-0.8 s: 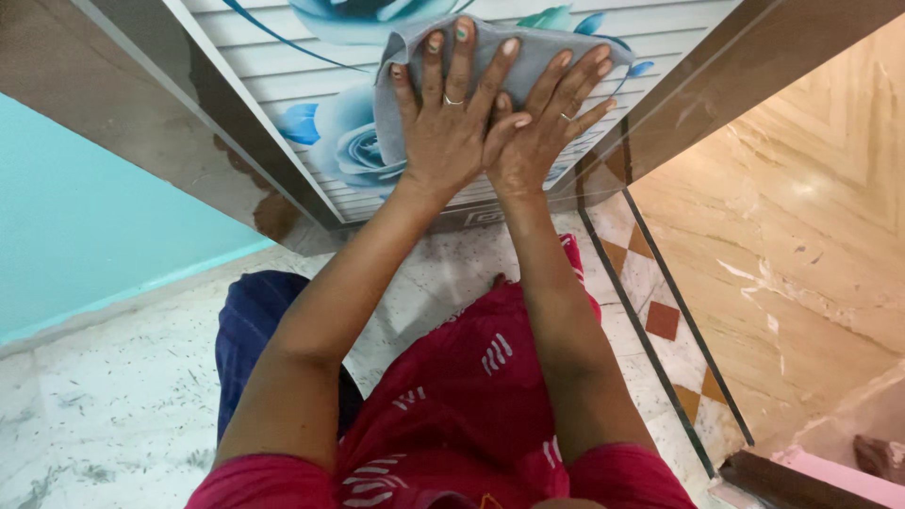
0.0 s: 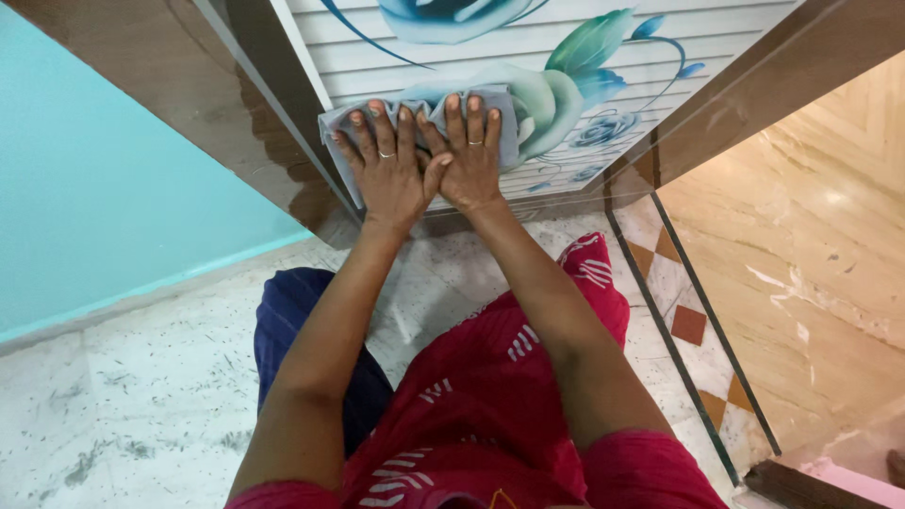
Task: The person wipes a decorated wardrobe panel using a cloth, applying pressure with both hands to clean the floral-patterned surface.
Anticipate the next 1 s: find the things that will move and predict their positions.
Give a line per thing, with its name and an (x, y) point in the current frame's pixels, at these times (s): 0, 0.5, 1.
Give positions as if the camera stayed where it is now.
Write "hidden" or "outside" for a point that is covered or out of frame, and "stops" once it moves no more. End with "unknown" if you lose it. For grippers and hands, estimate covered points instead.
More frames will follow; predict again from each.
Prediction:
grey cloth: (419, 134) (564, 101) (729, 63)

